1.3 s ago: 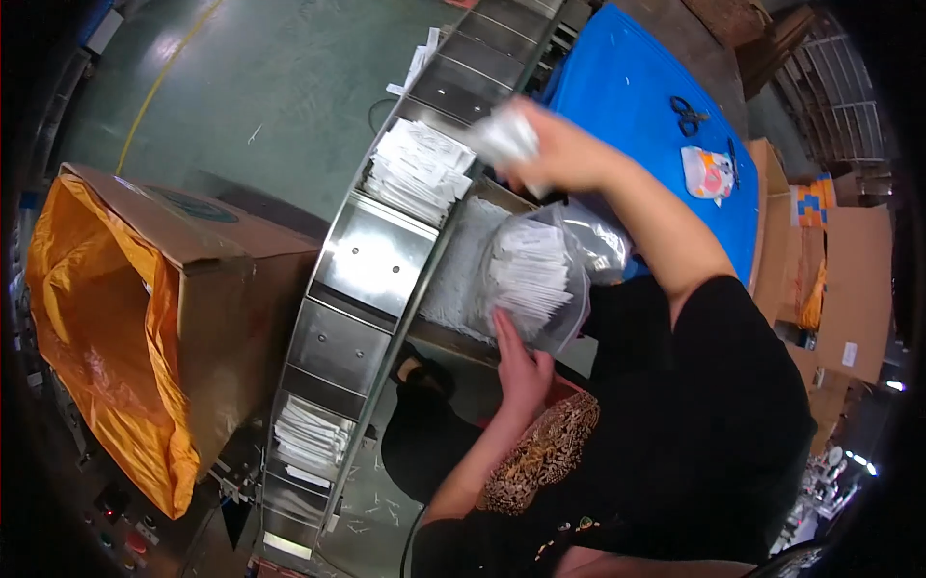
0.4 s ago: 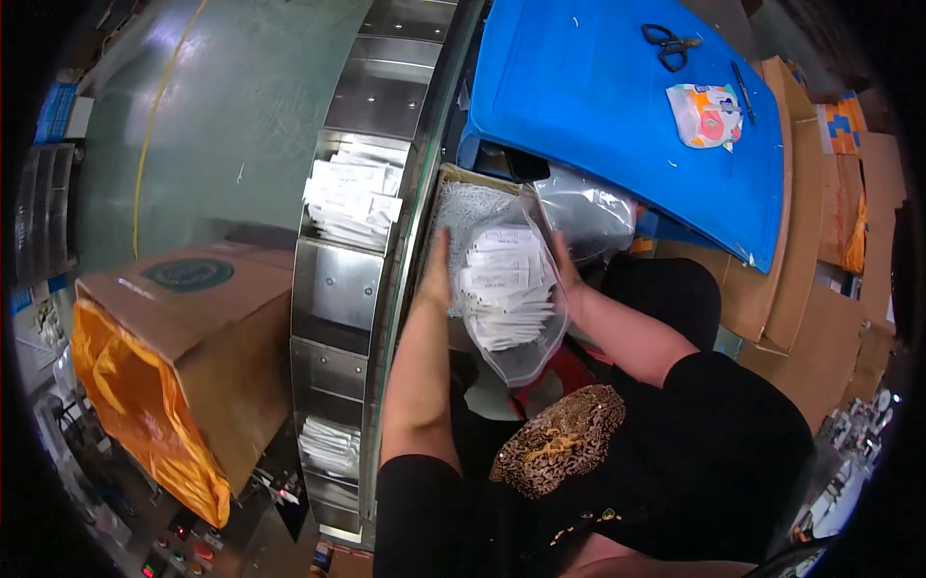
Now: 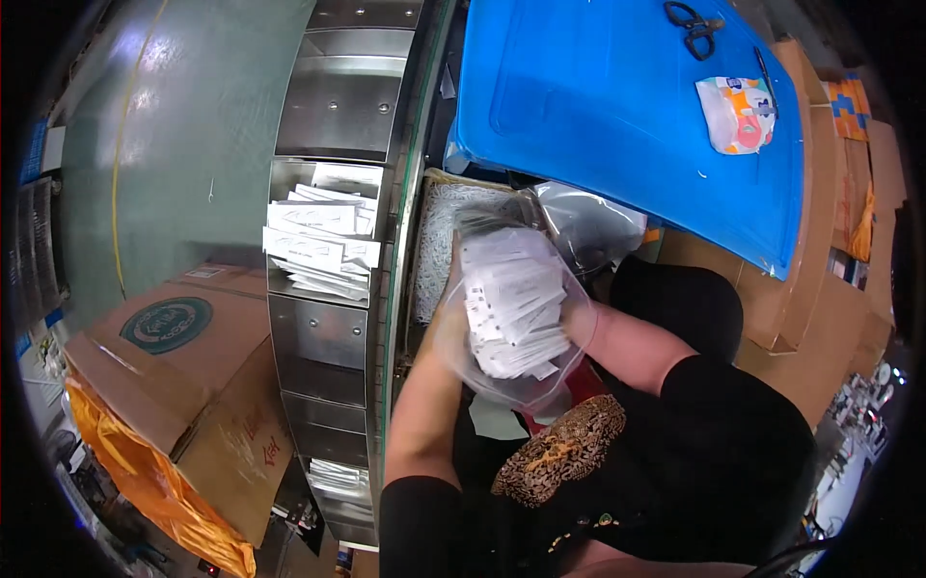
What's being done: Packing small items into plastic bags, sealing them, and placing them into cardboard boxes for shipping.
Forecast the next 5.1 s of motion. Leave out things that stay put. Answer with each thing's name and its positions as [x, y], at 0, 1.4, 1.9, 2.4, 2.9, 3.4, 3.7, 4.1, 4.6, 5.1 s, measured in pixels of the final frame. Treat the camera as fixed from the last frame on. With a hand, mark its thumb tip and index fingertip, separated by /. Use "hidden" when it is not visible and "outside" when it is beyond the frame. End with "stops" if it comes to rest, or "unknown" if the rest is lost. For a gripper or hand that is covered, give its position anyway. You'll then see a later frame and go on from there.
clear zip bag of white packets: [511, 303] [515, 296] [510, 298] [499, 327] [487, 327] [516, 306] [519, 303] [516, 303] [499, 312] [501, 299]
large stack of white packets: [321, 238] [321, 238] [321, 238] [321, 238] [321, 238] [321, 238] [321, 238] [323, 234] [320, 235] [352, 222]
left hand: [445, 247]/[487, 241] [550, 382]/[543, 381] [560, 378]/[559, 375] [559, 382]/[557, 381] [534, 383]/[538, 381] [550, 382]/[550, 383] [552, 383]/[551, 382] [554, 376]/[553, 375] [545, 378]/[544, 377] [507, 363]/[509, 360]
right hand: [540, 236]/[487, 259] [550, 365]/[550, 355] [550, 342]/[546, 336] [552, 355]/[551, 337] [514, 346]/[507, 339] [326, 101]/[356, 90] [287, 161]/[319, 123] [325, 268]/[298, 156] [324, 256]/[312, 174] [366, 213]/[343, 160]

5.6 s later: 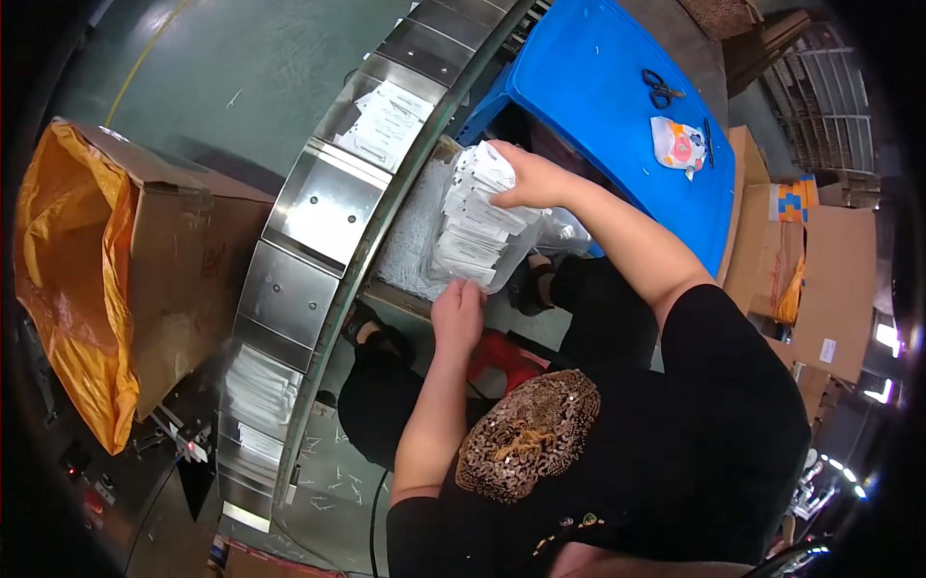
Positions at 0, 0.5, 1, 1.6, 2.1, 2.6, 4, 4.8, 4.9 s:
clear zip bag of white packets: [475, 238] [488, 235] [476, 240] [479, 249] [488, 240] [481, 253] [540, 268] [712, 455] [727, 472]
stack of white packets: [385, 124] [385, 124] [385, 124] [372, 146] [415, 131] [482, 217] hidden hidden hidden
left hand: [474, 283]/[479, 294] [479, 292]/[480, 300] [477, 298]/[476, 305] [488, 299]/[486, 310] [483, 298]/[482, 307] [475, 306]/[481, 315] [517, 295]/[504, 288] [725, 498]/[743, 432] [746, 506]/[765, 436]
right hand: [498, 203]/[487, 147] [474, 274]/[460, 194] [457, 258]/[449, 194] [341, 147]/[362, 131] [425, 156]/[405, 116] [483, 228]/[486, 173] [599, 251]/[595, 261] [767, 429]/[776, 374] [778, 462]/[785, 401]

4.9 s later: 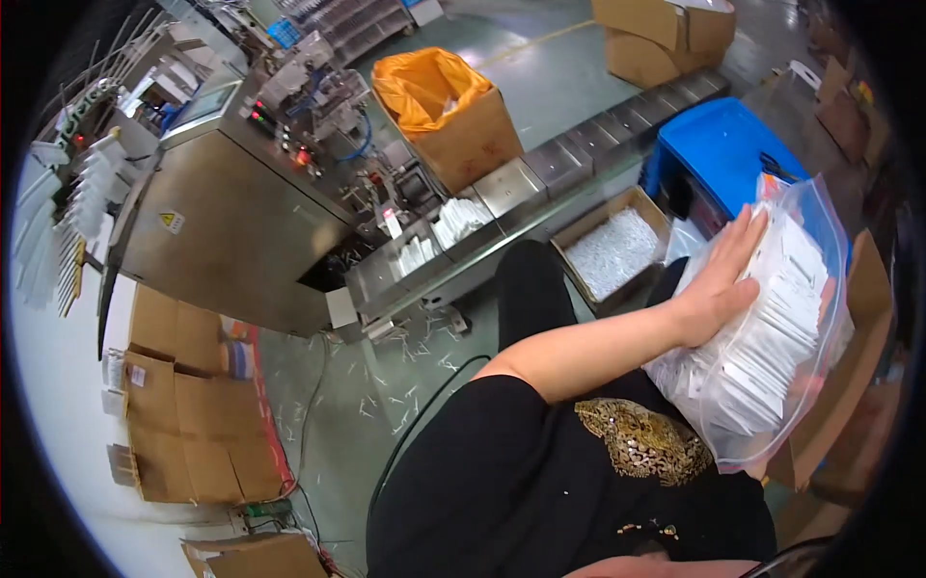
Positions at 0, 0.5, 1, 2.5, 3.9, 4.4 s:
clear zip bag of white packets: [755, 329] [770, 288] [761, 289] [775, 293] [774, 329] [818, 308]
left hand: [753, 268]/[751, 206] [731, 243]/[735, 186] [672, 387]/[671, 371] [637, 293]/[673, 252] [685, 255]/[695, 235] [753, 255]/[762, 242]
right hand: [839, 383]/[838, 318] [819, 355]/[822, 253] [809, 210]/[809, 212] [849, 304]/[848, 260] [759, 303]/[756, 301] [780, 290]/[780, 278]

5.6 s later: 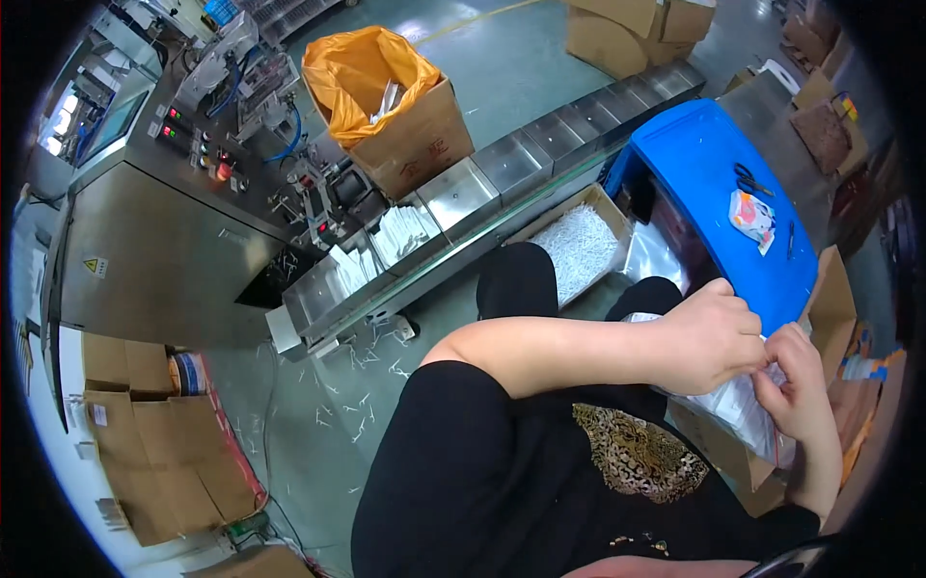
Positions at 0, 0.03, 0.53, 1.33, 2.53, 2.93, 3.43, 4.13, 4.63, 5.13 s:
clear zip bag of white packets: [731, 397] [730, 398] [737, 387] [746, 333] [745, 359] [751, 342] [739, 350] [732, 345] [737, 346] [728, 342]
left hand: [744, 374]/[741, 362] [739, 372]/[736, 361] [738, 354]/[743, 344] [727, 325]/[734, 309] [725, 333]/[737, 327] [724, 315]/[732, 307] [746, 324]/[749, 318] [754, 340]/[755, 332] [685, 318]/[690, 313] [623, 292]/[625, 280]
right hand: [761, 378]/[770, 366] [764, 379]/[773, 368] [767, 364]/[774, 354] [767, 361]/[771, 353] [737, 349]/[745, 337] [775, 356]/[779, 353] [757, 342]/[765, 327] [769, 363]/[776, 358] [788, 372]/[795, 372] [784, 386]/[793, 391]

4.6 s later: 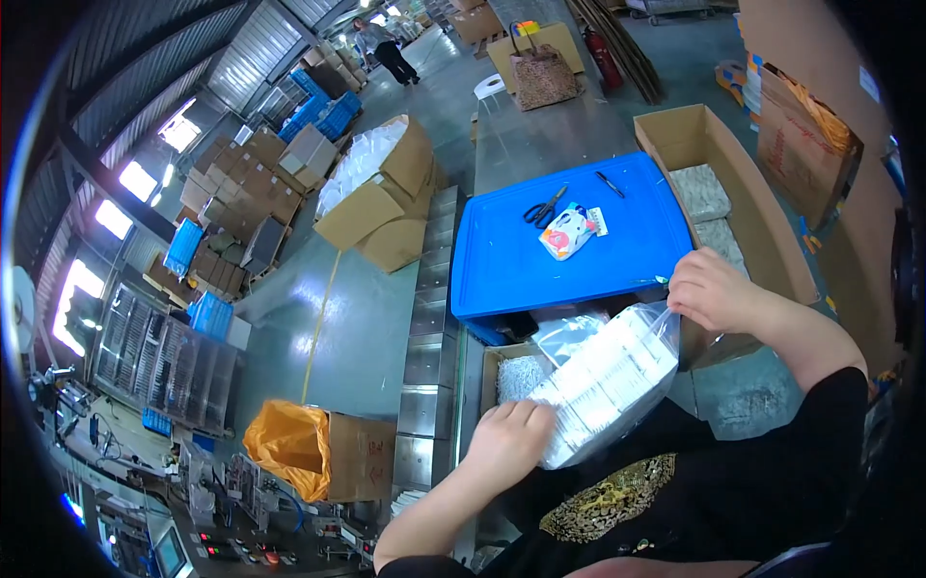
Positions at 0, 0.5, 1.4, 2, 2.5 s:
clear zip bag of white packets: [605, 383] [599, 387] [561, 425] [591, 410] [596, 409]
left hand: [548, 424]/[546, 419] [500, 456]/[490, 453] [487, 429]/[522, 413] [502, 413]/[529, 404] [506, 424]/[531, 415]
right hand: [675, 313]/[680, 304] [695, 310]/[704, 301] [555, 450]/[530, 387] [654, 332]/[635, 347] [665, 337]/[647, 350]

